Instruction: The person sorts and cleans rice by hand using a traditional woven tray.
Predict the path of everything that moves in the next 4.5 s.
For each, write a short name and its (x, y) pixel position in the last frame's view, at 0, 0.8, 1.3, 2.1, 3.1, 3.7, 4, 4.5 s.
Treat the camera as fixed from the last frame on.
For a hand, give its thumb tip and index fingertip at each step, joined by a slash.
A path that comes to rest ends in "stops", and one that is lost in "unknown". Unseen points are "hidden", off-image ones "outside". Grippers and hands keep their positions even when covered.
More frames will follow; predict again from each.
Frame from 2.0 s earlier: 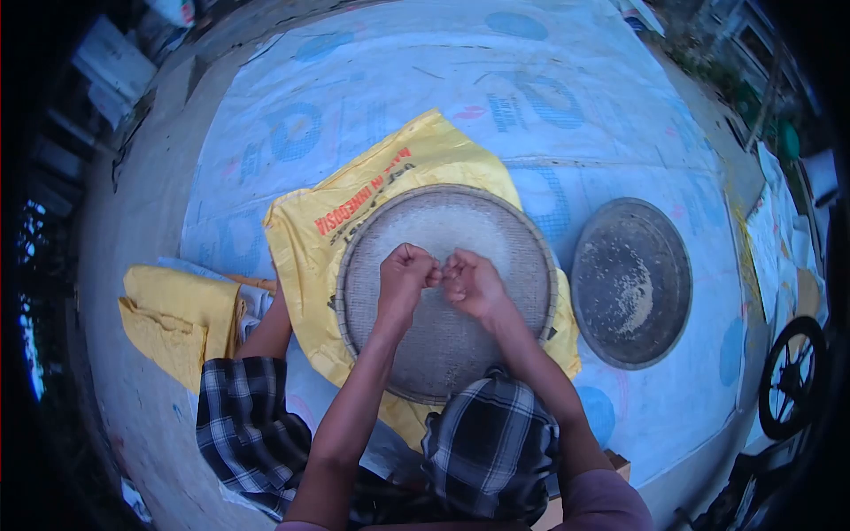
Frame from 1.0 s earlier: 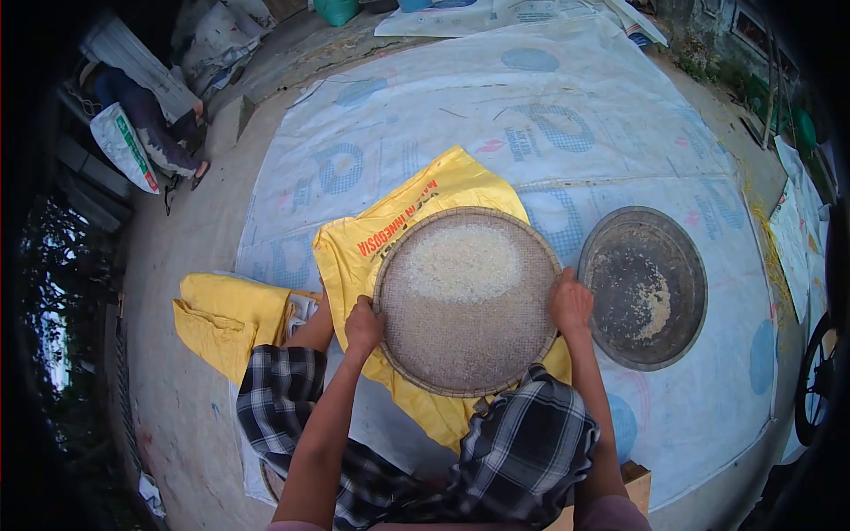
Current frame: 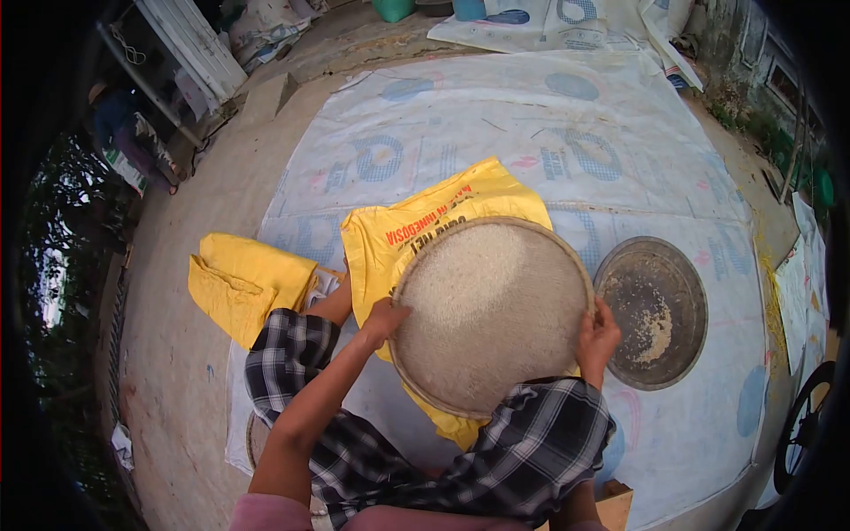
round woven tray with rice: (491, 316) (496, 310) (506, 303) (512, 311) (497, 304) stops
left hand: (410, 310)/(400, 303) (429, 295)/(413, 279) (433, 284)/(413, 264) (434, 299)/(418, 277) (423, 281)/(412, 267) (477, 286)/(474, 280) (477, 283)/(474, 281) (469, 277)/(473, 279)
right hand: (590, 313)/(596, 299) (587, 323)/(597, 310) (596, 324)/(608, 313) (596, 336)/(606, 325) (576, 329)/(591, 317) (499, 289)/(500, 289) (505, 279)/(506, 280) (500, 283)/(503, 280)

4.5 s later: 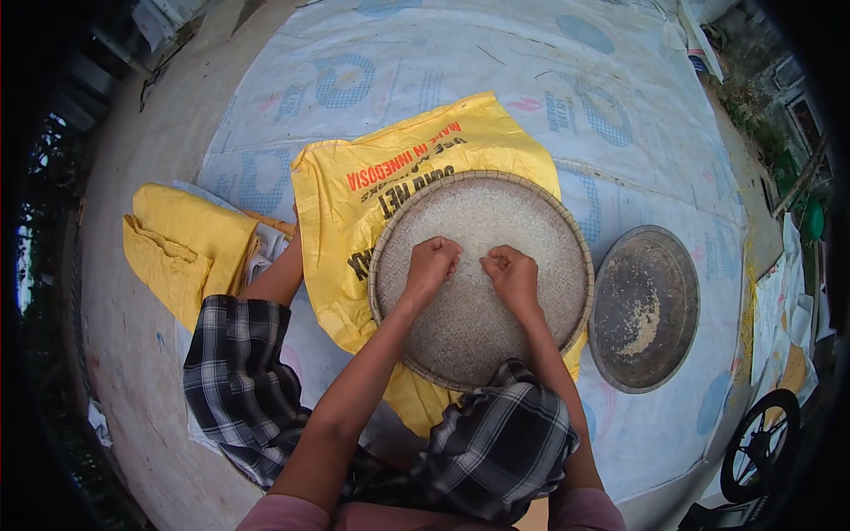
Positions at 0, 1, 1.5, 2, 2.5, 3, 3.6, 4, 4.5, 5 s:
left hand: (455, 252)/(459, 254) (480, 251)/(475, 250) (471, 266)/(467, 265) (477, 268)/(473, 263) (473, 253)/(470, 253) (446, 250)/(449, 253) (453, 271)/(450, 269) (450, 259)/(447, 261) (442, 250)/(436, 249) (407, 227)/(408, 233)
right hand: (492, 260)/(496, 257) (506, 262)/(508, 264) (516, 258)/(518, 257) (512, 267)/(516, 264) (514, 268)/(516, 269) (515, 252)/(516, 255) (491, 264)/(492, 268) (479, 266)/(480, 270) (467, 256)/(468, 255) (478, 232)/(478, 237)

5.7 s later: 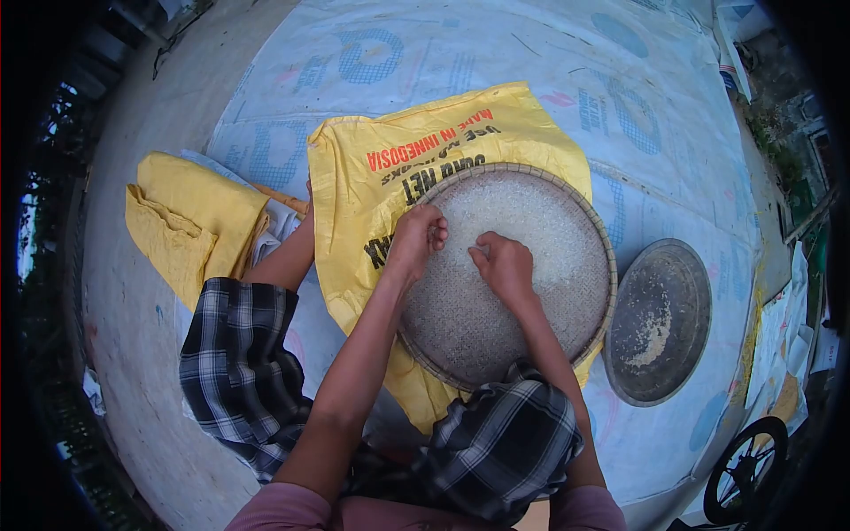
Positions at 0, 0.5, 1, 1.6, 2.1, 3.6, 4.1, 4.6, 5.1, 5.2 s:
left hand: (442, 210)/(444, 215) (466, 235)/(458, 230) (452, 234)/(444, 235) (446, 237)/(442, 239) (478, 268)/(473, 262) (444, 230)/(442, 229) (446, 221)/(446, 220) (451, 212)/(452, 215) (469, 228)/(462, 227) (466, 233)/(457, 227)
right hand: (481, 245)/(483, 250) (487, 234)/(489, 233) (479, 249)/(483, 248) (508, 254)/(509, 254) (517, 245)/(516, 246) (471, 231)/(471, 230) (477, 217)/(478, 216) (509, 215)/(509, 211) (512, 255)/(514, 256) (511, 254)/(513, 255)

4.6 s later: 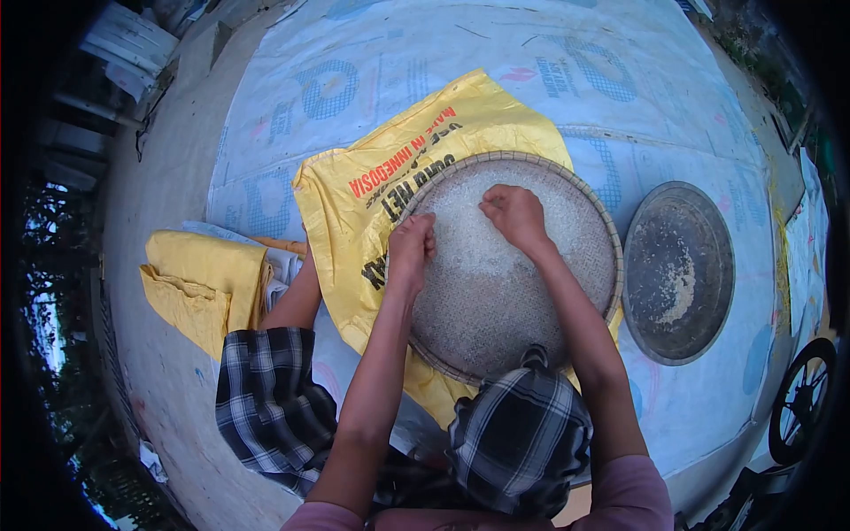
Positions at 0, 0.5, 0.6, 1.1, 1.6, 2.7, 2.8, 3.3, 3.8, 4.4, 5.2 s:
left hand: (430, 219)/(433, 221) (452, 229)/(446, 230) (451, 234)/(442, 231) (459, 269)/(467, 270) (523, 293)/(518, 290) (463, 252)/(466, 257) (441, 258)/(449, 256) (455, 228)/(443, 223) (414, 252)/(418, 256) (430, 254)/(426, 255) (453, 237)/(445, 236)
right hand: (488, 206)/(488, 202) (501, 244)/(503, 244) (499, 243)/(502, 244) (540, 275)/(547, 273) (535, 234)/(534, 243) (527, 244)/(528, 246) (525, 245)/(526, 246) (539, 268)/(537, 267) (444, 235)/(444, 235) (450, 239)/(455, 236) (503, 278)/(505, 281)

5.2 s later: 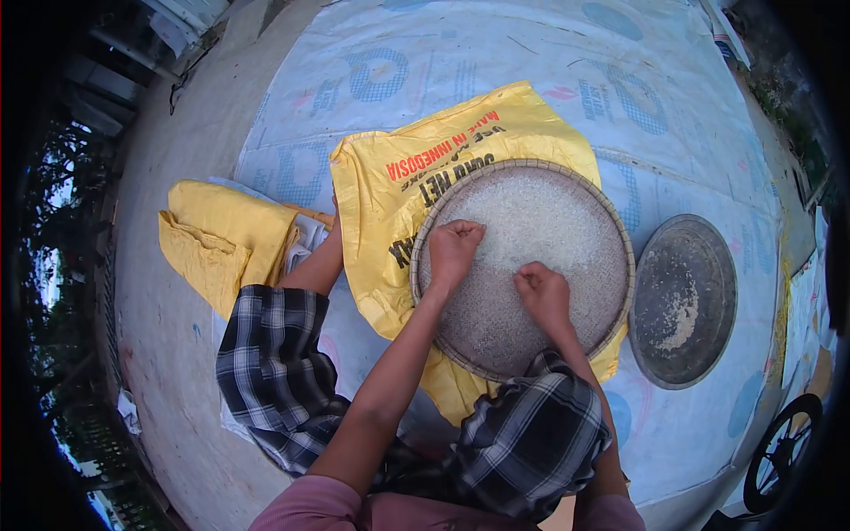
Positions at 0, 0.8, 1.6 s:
left hand: (484, 229)/(475, 228) (654, 394)/(672, 374) (425, 299)/(410, 277)
right hand: (524, 275)/(525, 278) (656, 334)/(647, 324) (618, 309)/(632, 307)

